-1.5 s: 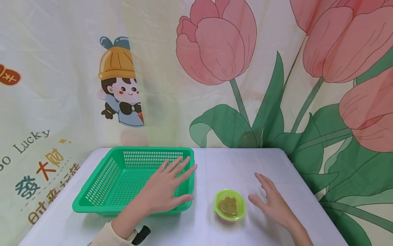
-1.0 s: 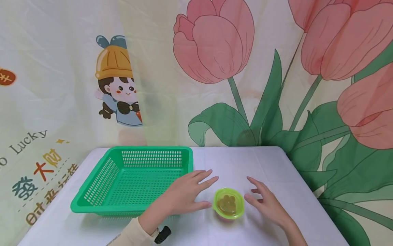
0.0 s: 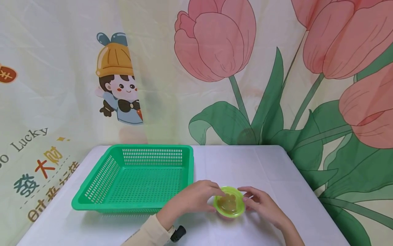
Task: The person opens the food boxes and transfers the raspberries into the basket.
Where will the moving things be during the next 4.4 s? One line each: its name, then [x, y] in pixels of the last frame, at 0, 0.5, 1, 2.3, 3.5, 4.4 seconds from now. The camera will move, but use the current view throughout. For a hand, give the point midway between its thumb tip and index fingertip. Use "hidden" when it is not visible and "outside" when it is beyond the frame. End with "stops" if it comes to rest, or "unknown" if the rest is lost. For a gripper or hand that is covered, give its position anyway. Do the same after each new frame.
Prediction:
left hand: [210, 201] [209, 205] [209, 207] [210, 207] [214, 209] [211, 207]

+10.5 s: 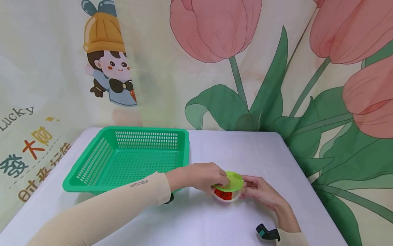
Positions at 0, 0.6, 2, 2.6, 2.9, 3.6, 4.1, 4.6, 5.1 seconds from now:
round lime-green lid: [230, 182] [230, 173] [232, 144] [220, 150] [218, 152] [218, 155] stops
left hand: [206, 188] [209, 172] [213, 141] [202, 145] [200, 146] [198, 146] [206, 145] [208, 155] [211, 172]

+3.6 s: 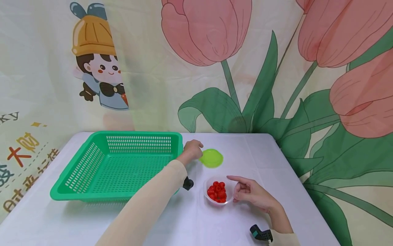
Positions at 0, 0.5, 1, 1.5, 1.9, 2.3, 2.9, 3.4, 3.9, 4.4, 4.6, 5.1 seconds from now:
red raspberry: hidden hidden hidden hidden hidden hidden hidden hidden hidden hidden [221, 188] [211, 172]
left hand: [191, 149] [199, 148] [202, 158] [205, 175] [208, 184] [210, 189] [212, 191] [212, 192] [212, 192] [212, 191] [211, 188] [203, 173]

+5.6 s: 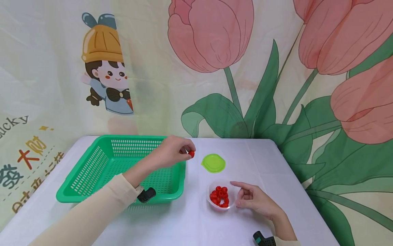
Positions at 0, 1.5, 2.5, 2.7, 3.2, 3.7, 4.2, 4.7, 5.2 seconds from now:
red raspberry: [192, 154] [169, 152] [167, 162] stops
left hand: [183, 155] [161, 153] [158, 162] [157, 161] [164, 153] [187, 167] [203, 185] [210, 193] [210, 196]

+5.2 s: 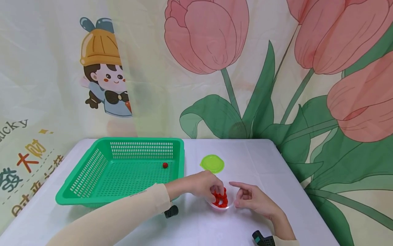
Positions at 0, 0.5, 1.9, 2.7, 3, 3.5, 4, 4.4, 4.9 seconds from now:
red raspberry: hidden hidden hidden [217, 192] [206, 179] [180, 159] [165, 158] [160, 161] [158, 164]
left hand: [209, 196] [208, 199] [205, 200] [207, 189] [196, 179] [171, 159] [156, 158] [152, 160] [151, 162]

